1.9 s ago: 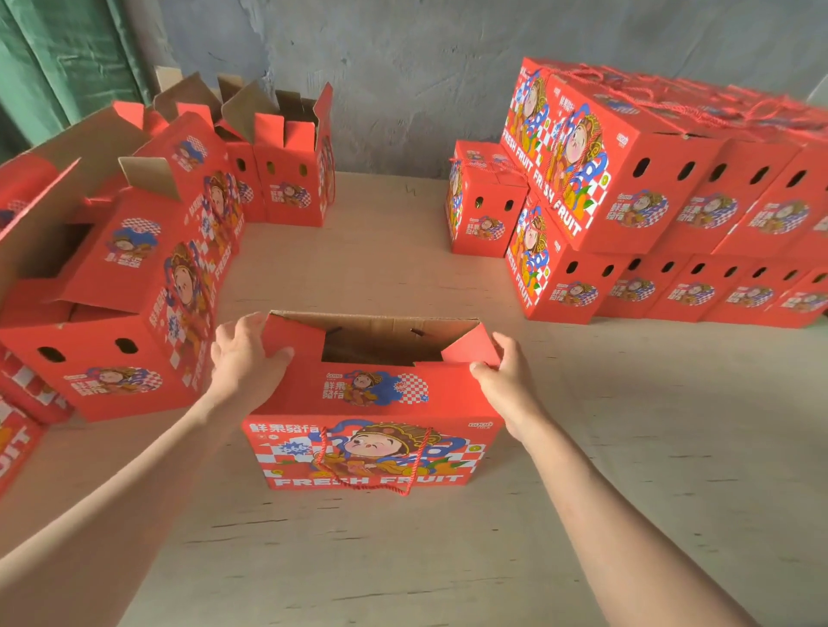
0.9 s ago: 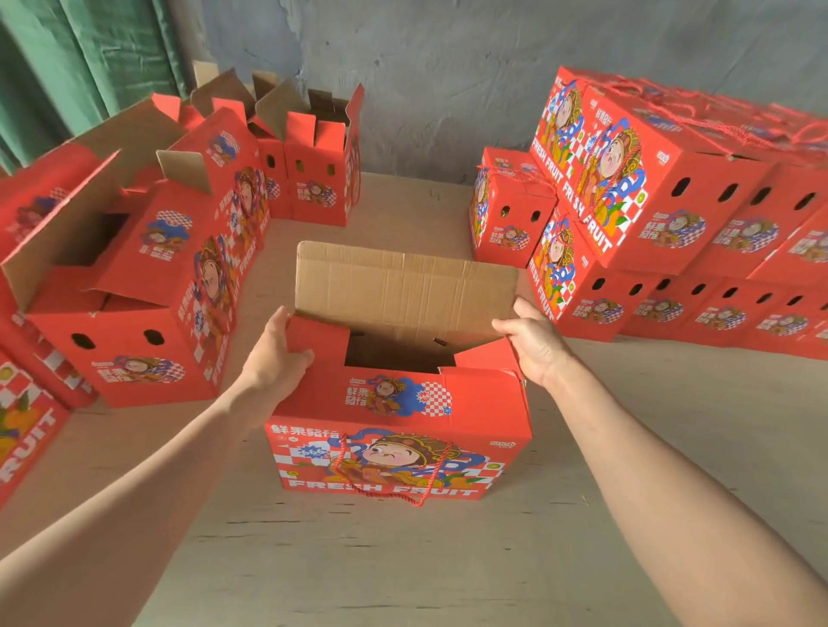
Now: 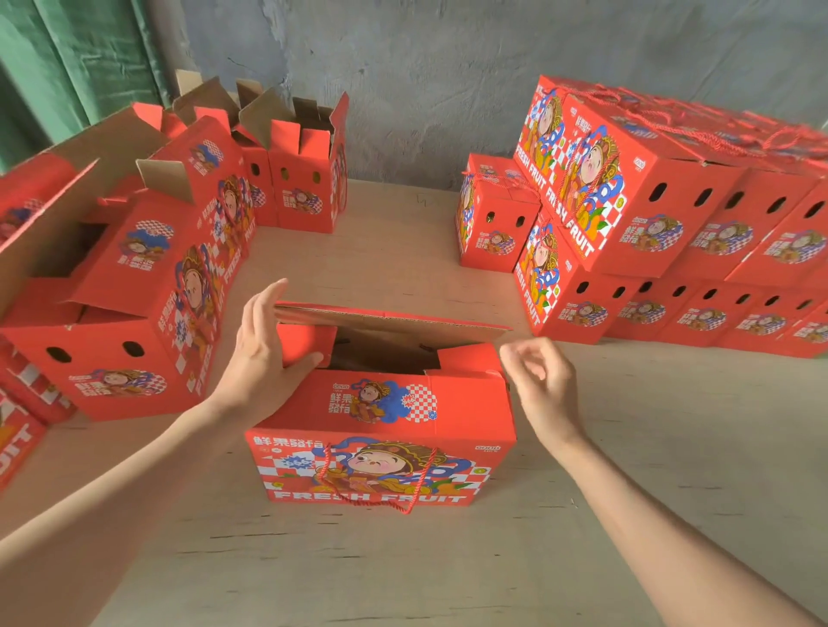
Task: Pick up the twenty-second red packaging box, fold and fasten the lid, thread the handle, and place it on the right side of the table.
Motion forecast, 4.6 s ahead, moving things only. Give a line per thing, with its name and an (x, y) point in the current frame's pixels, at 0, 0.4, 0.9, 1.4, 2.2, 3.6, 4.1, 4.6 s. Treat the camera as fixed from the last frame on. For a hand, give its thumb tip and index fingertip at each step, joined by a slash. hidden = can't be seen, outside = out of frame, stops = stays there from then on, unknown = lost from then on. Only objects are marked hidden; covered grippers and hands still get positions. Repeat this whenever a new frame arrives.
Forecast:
red fruit gift box with rope handles: (382, 416) (373, 416) (370, 416) (374, 421) (435, 413) (415, 412) (431, 402) (428, 407)
left hand: (314, 354)/(283, 282) (273, 318)/(287, 252) (300, 349)/(292, 268) (301, 295)/(276, 283) (434, 470)/(418, 471) unknown
right hand: (500, 348)/(505, 350) (427, 452)/(444, 373) (423, 452)/(446, 364) (469, 424)/(504, 406) (425, 376)/(461, 324) (529, 455)/(494, 376) (526, 349)/(514, 318) (524, 349)/(516, 352)

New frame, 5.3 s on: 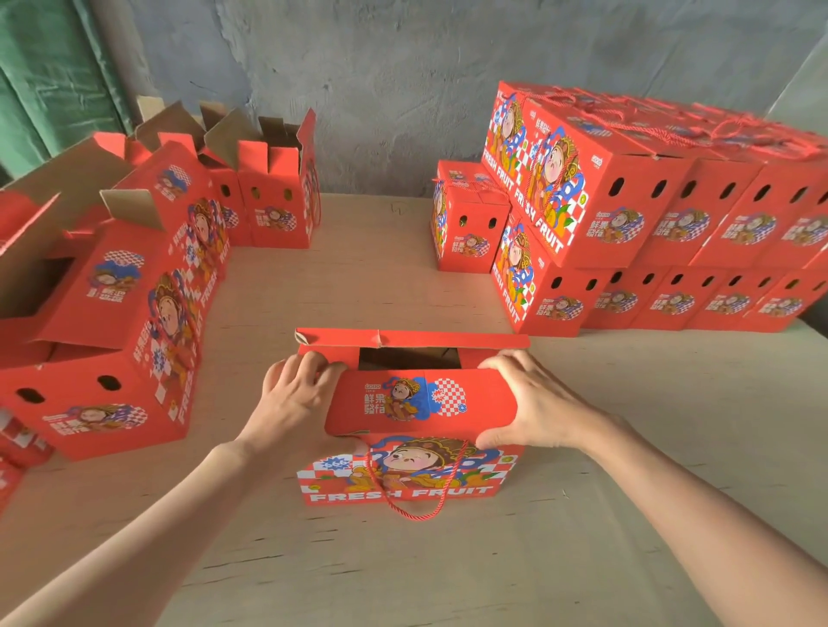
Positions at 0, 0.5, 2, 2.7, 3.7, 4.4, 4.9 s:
red fruit gift box with rope handles: (411, 418) (415, 418) (409, 420) (411, 421) (391, 406) (405, 414) (408, 417)
left hand: (371, 448)/(350, 360) (362, 383)/(354, 360) (360, 368)/(363, 325) (391, 358)/(393, 320) (375, 373)/(386, 339) (351, 315)/(355, 306) (357, 275)/(370, 247)
right hand: (473, 444)/(476, 359) (480, 384)/(479, 368) (494, 362)/(479, 334) (495, 367)/(479, 338) (445, 393)/(439, 351) (447, 364)/(445, 377) (398, 285)/(384, 291)

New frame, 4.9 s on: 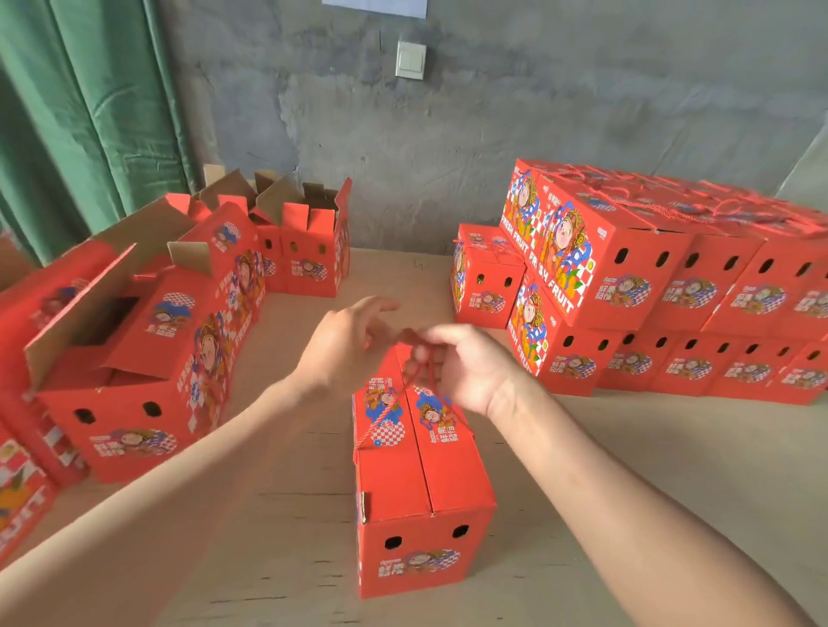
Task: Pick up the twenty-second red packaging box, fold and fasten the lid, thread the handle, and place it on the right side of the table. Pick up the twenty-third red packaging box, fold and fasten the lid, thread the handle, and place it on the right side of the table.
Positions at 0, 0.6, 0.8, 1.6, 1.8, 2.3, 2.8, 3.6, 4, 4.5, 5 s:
red fruit gift box with rope handles: (418, 465) (463, 425) (474, 427) (488, 399) (493, 368) (498, 336) (508, 328) stops
red fruit gift box with rope handles: (314, 248) (314, 248) (314, 248) (314, 248) (314, 248) (314, 248) (314, 248) (314, 248) (313, 246) (319, 287) (397, 409)
left hand: (379, 325)/(393, 301) (416, 366)/(417, 336) (439, 367)/(423, 343) (482, 399)/(489, 372) (494, 363)/(485, 337) (490, 328)/(498, 331) (423, 346)/(437, 331) (240, 266)/(236, 253) (249, 268)/(235, 251) (226, 264)/(233, 248) (288, 307)/(296, 304)
right hand: (415, 335)/(402, 340) (461, 206)/(458, 215) (480, 245)/(481, 248) (492, 409)/(492, 372) (506, 371)/(509, 338) (518, 351)/(508, 331) (468, 336)/(460, 323) (299, 270)/(296, 253) (303, 264)/(301, 253) (321, 330)/(321, 324) (504, 392)/(491, 398)

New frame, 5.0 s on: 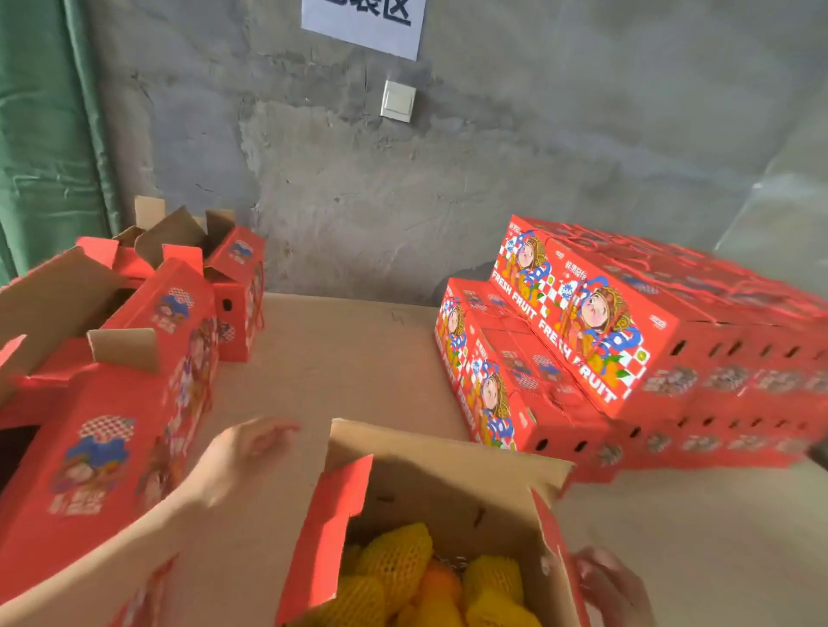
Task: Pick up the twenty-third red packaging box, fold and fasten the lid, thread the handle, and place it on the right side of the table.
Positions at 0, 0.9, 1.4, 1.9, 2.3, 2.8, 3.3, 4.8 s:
red fruit gift box with rope handles: (433, 556) outside outside outside outside outside stops
left hand: (290, 436)/(301, 428) outside/(362, 576) outside outside outside outside outside outside
right hand: (584, 535)/(571, 547) outside/(623, 615) outside outside outside outside outside outside

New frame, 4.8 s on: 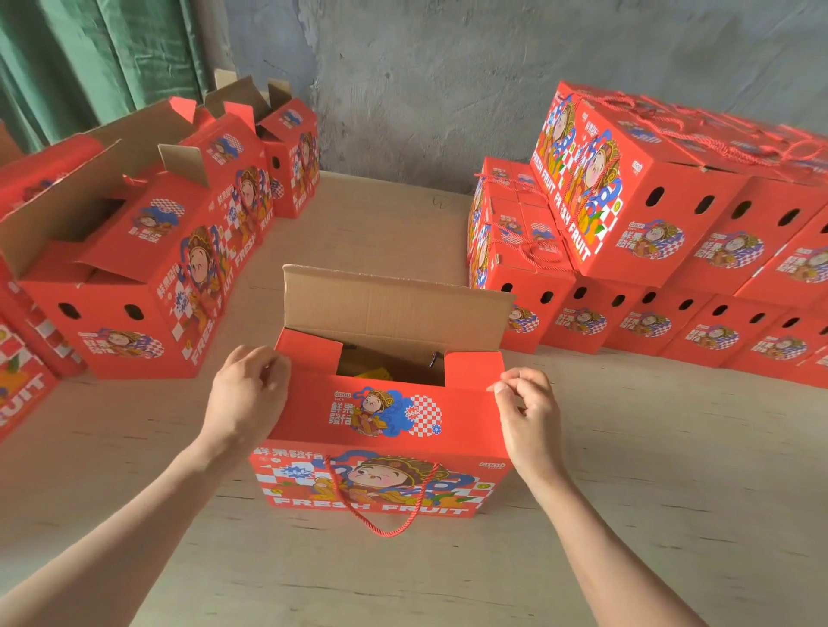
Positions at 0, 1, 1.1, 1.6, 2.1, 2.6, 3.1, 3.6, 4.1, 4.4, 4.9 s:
left hand: (274, 360)/(282, 375) (288, 359)/(278, 339) (289, 361)/(274, 335) (317, 354)/(280, 297) (345, 376)/(329, 329) (349, 374)/(343, 326) (394, 377)/(376, 328) (393, 376)/(381, 322) (396, 365)/(381, 321) (385, 358)/(383, 315) (377, 394)/(380, 345)
right hand: (504, 383)/(488, 387) (487, 386)/(510, 337) (483, 390)/(502, 332) (487, 386)/(485, 349) (481, 378)/(470, 349) (482, 373)/(469, 349) (482, 375)/(469, 351) (478, 378)/(467, 349) (440, 390)/(430, 347) (441, 393)/(434, 351) (436, 369)/(423, 334)

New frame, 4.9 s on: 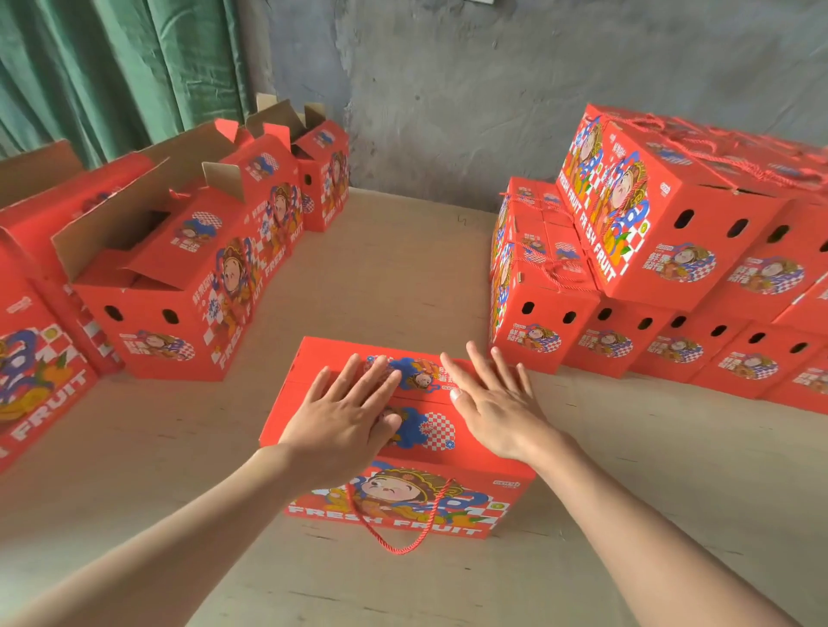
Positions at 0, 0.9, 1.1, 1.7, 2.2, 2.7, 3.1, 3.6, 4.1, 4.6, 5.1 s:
red fruit gift box with rope handles: (401, 440) (413, 440) (412, 446) (420, 451) (429, 477) (429, 435) (428, 391) (400, 383) (481, 201) (579, 139) (575, 169)
left hand: (393, 406)/(399, 358) (395, 362)/(410, 330) (387, 350)/(374, 320) (352, 407)/(351, 421) (410, 310)/(405, 338) (383, 385)/(382, 352) (401, 356)/(394, 318) (410, 396)/(393, 315) (488, 224)/(493, 164) (565, 183)/(565, 135) (526, 255)/(516, 213)
right hand: (453, 385)/(441, 349) (442, 449)/(463, 396) (424, 454)/(467, 401) (479, 365)/(475, 376) (407, 333)/(389, 346) (416, 236)/(416, 243) (432, 258)/(435, 255) (436, 241)/(428, 245) outside (617, 29)/(623, 45) (562, 179)/(561, 117)

